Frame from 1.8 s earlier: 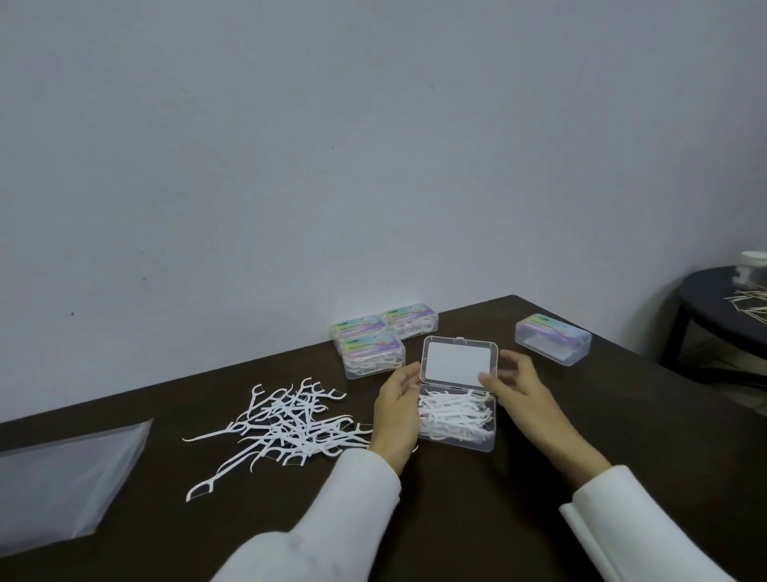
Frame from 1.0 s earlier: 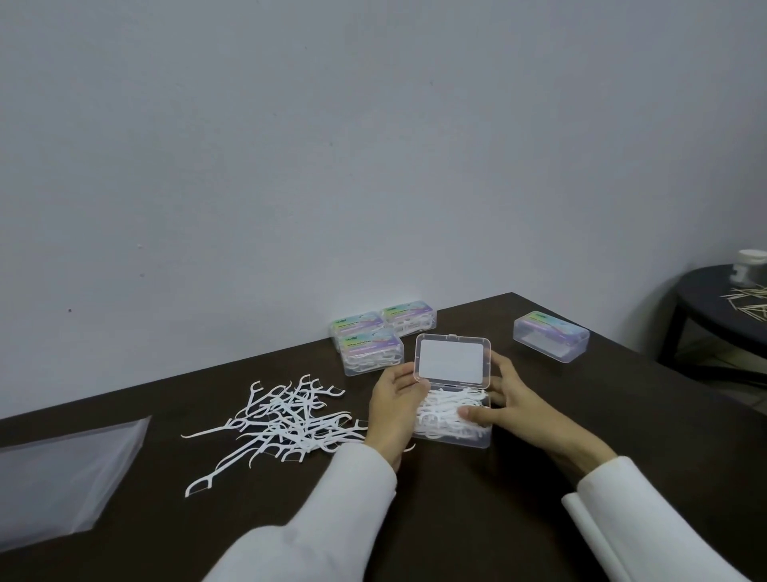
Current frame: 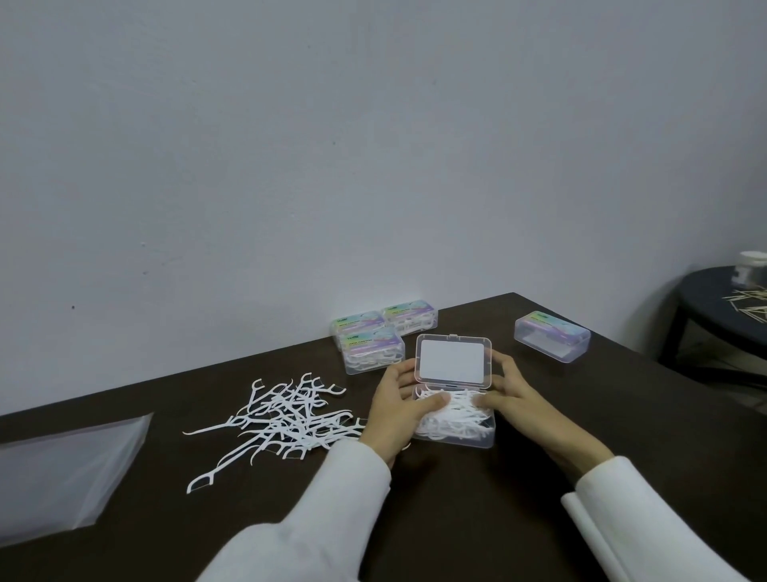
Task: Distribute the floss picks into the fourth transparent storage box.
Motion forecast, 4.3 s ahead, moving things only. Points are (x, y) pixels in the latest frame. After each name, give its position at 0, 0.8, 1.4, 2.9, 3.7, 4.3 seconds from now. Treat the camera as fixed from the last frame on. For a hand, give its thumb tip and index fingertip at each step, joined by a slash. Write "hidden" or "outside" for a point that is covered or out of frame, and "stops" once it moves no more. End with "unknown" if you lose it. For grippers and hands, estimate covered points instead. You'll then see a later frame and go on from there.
clear box filled with floss picks: (455, 409) (455, 405) (454, 408) (438, 400) (429, 331) (429, 329)
left hand: (447, 397)/(423, 360) (395, 347)/(424, 357) (428, 397)/(434, 364) (407, 375)/(415, 352) (409, 350)/(398, 346) (437, 350)/(439, 333)
right hand: (471, 399)/(473, 350) (488, 342)/(450, 365) (465, 394)/(447, 368) (444, 393)/(429, 374) (435, 349)/(420, 313) (462, 349)/(449, 316)

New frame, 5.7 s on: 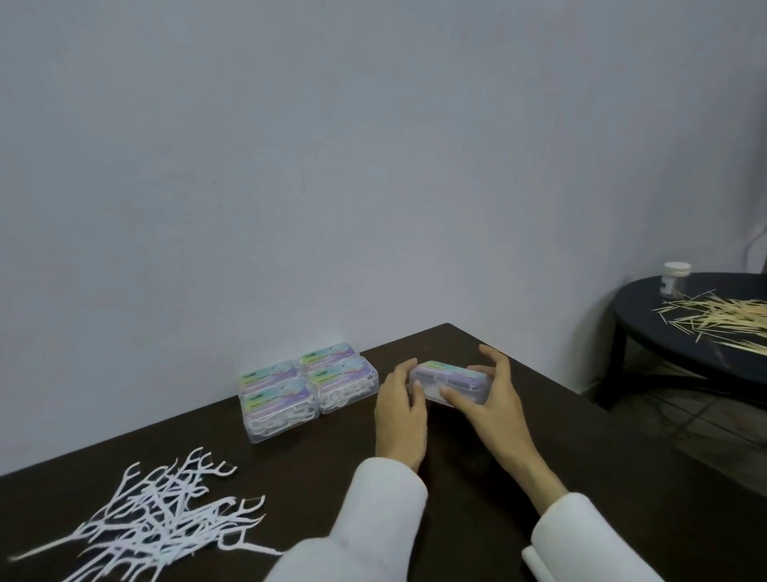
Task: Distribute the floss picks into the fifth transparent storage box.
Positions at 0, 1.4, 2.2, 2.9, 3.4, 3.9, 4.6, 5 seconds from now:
clear hinged storage box: (449, 384) (290, 480) (327, 464) (301, 481) stops
pile of white floss picks: (162, 516) (162, 516) (162, 516) (162, 516) (156, 520) (157, 523) outside outside
left hand: (417, 376)/(417, 353) (276, 501)/(277, 455) (209, 483)/(231, 447) (121, 519)/(123, 469) (110, 502)/(92, 464) (148, 480)/(167, 458) outside/(156, 490) outside/(156, 511)
right hand: (439, 386)/(475, 343) (269, 472)/(293, 430) (347, 468)/(357, 400) (242, 546)/(215, 522) (225, 502)/(215, 446) (197, 478)/(186, 466) (212, 565)/(158, 507) (190, 547)/(179, 526)

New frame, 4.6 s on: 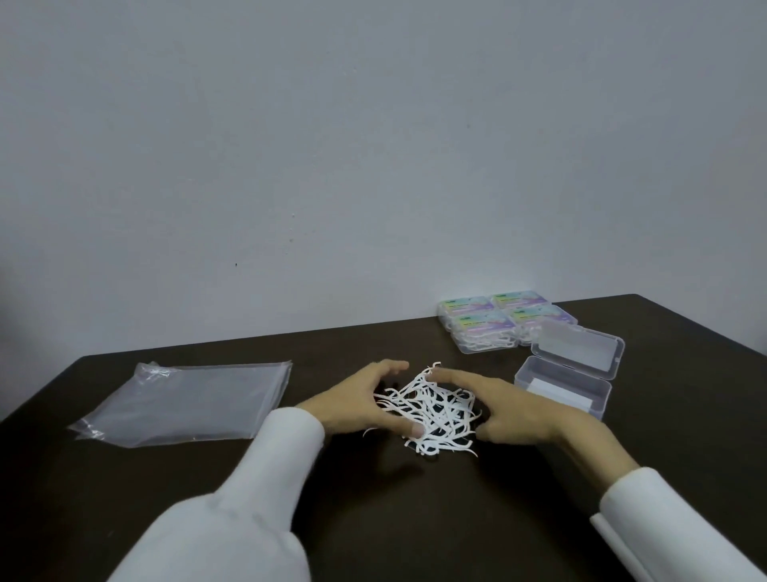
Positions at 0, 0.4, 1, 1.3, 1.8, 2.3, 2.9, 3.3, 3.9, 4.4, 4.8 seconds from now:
pile of white floss picks: (435, 412) (430, 407) (428, 406) (450, 401) stops
small bunch of white floss picks: hidden hidden (393, 393) (396, 376) (426, 359) (497, 344) (531, 332) (517, 329) stops
small bunch of white floss picks: hidden hidden (459, 371) (468, 361) (523, 346) (599, 356) (607, 374) (608, 370) (631, 361) (604, 377) (606, 404)
left hand: (420, 428)/(414, 364) (415, 431)/(416, 378) (397, 393)/(405, 386) (394, 373)/(401, 365) (426, 359)/(430, 347) (501, 340)/(500, 334) (530, 328)/(528, 318) (517, 322)/(512, 316) (512, 322)/(509, 313) stops
right hand: (463, 425)/(420, 374) (447, 408)/(434, 393) (456, 376)/(455, 375) (462, 367)/(450, 348) (511, 346)/(512, 321) (561, 362)/(564, 323) (559, 365)/(558, 347) (552, 356)/(551, 364) (576, 342)/(568, 347) (553, 364)/(562, 374) (551, 367)/(557, 355)

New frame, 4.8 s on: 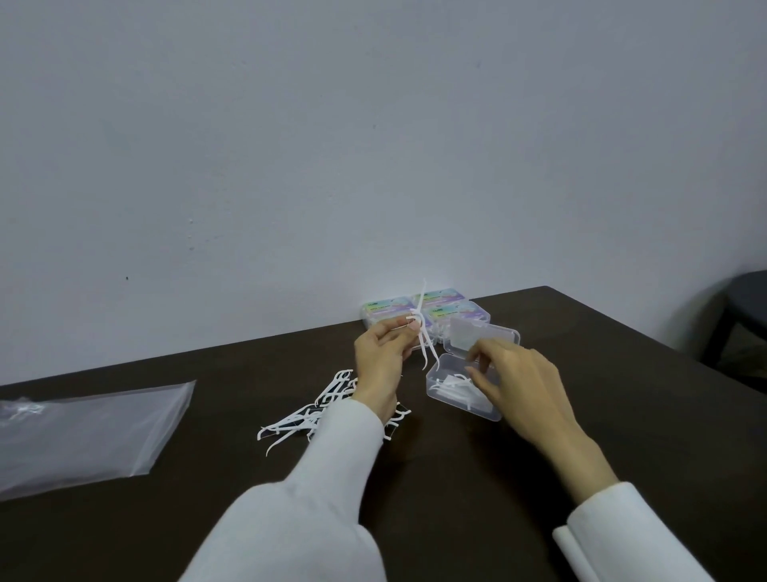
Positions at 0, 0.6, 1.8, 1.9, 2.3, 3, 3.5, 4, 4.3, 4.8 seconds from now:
pile of white floss picks: (321, 409) (321, 409) (321, 409) (321, 409) (321, 409) (325, 431) (322, 434) (325, 439) (329, 438) (343, 420)
small bunch of white floss picks: (422, 325) (448, 338) (445, 393) hidden hidden hidden hidden hidden hidden hidden
white floss pick: hidden hidden hidden hidden hidden hidden hidden (368, 423) (365, 409) (391, 365)
left hand: (418, 325)/(415, 317) (448, 330)/(445, 324) (417, 356)/(433, 351) (399, 364)/(418, 358) (330, 442)/(327, 377) (327, 453)/(325, 395) (296, 442)/(308, 410) (310, 439)/(314, 413) (308, 420)/(317, 400) (303, 412)/(312, 401)
right hand: (458, 364)/(464, 351) (456, 383)/(471, 333) (451, 376)/(443, 372) (439, 387)/(427, 374) (387, 432)/(371, 353) (374, 422)/(364, 364) (371, 410)/(356, 384) (363, 415)/(357, 405) (360, 416)/(365, 412) (408, 373)/(404, 369)

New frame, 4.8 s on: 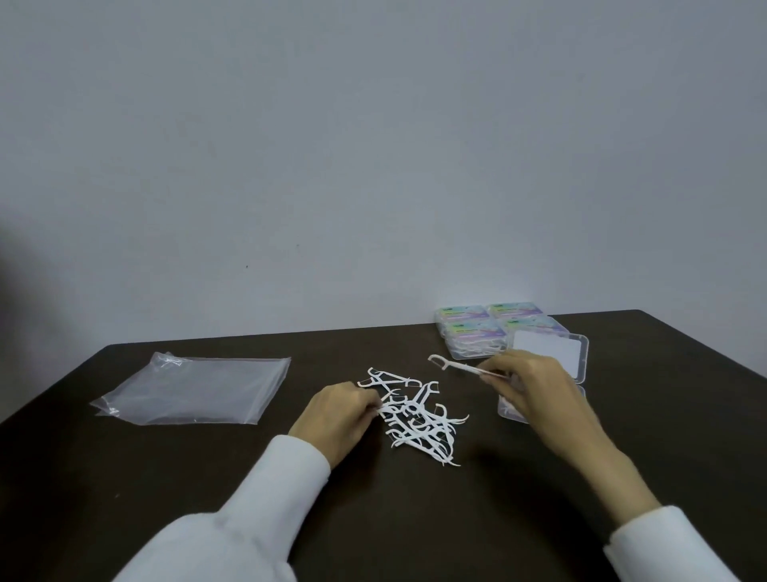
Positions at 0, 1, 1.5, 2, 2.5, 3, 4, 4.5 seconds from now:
white floss pick: (465, 366) (564, 362) (592, 366) (573, 370) (565, 384) (541, 395) hidden hidden
few white floss picks: (386, 404) (417, 374) (540, 371) (537, 372) (510, 346) (508, 342) (532, 397) hidden
left hand: (380, 397)/(387, 389) (415, 390)/(428, 368) (531, 362)/(535, 349) (527, 372)/(530, 365) (512, 348)/(513, 342) (508, 346)/(508, 338) (529, 378)/(531, 364) (507, 377)/(523, 371)
right hand: (480, 376)/(476, 371) (559, 361)/(557, 355) (582, 355)/(583, 382) (578, 364)/(562, 363) (559, 384)/(554, 383) (533, 384)/(535, 379) (569, 367)/(556, 362) (538, 382)/(533, 386)

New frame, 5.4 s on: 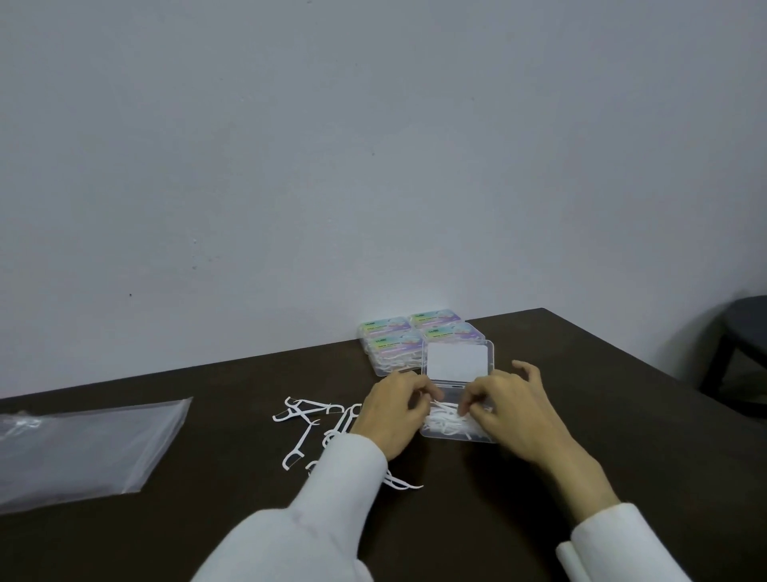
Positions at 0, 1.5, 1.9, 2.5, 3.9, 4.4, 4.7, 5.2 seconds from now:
pile of white floss picks: (324, 432) (324, 432) (324, 432) (324, 432) (324, 432) (324, 432) (324, 432) (326, 462)
thin bundle of white floss picks: hidden (369, 445) (385, 413) (450, 390) (458, 406) hidden hidden hidden
thin bundle of white floss picks: hidden (340, 475) (349, 476) (358, 441) (444, 402) hidden hidden hidden
left hand: (425, 393)/(445, 397) (346, 465)/(345, 427) (352, 461)/(356, 433) (327, 471)/(323, 456) (430, 376)/(440, 372) (359, 395)/(378, 385) (292, 409)/(310, 388) (285, 417)/(307, 387)
right hand: (466, 390)/(454, 404) (381, 437)/(380, 434) (398, 412)/(397, 411) (465, 386)/(460, 386) (470, 389)/(469, 393) (421, 421)/(420, 415) (367, 493)/(374, 401) (367, 464)/(354, 400)

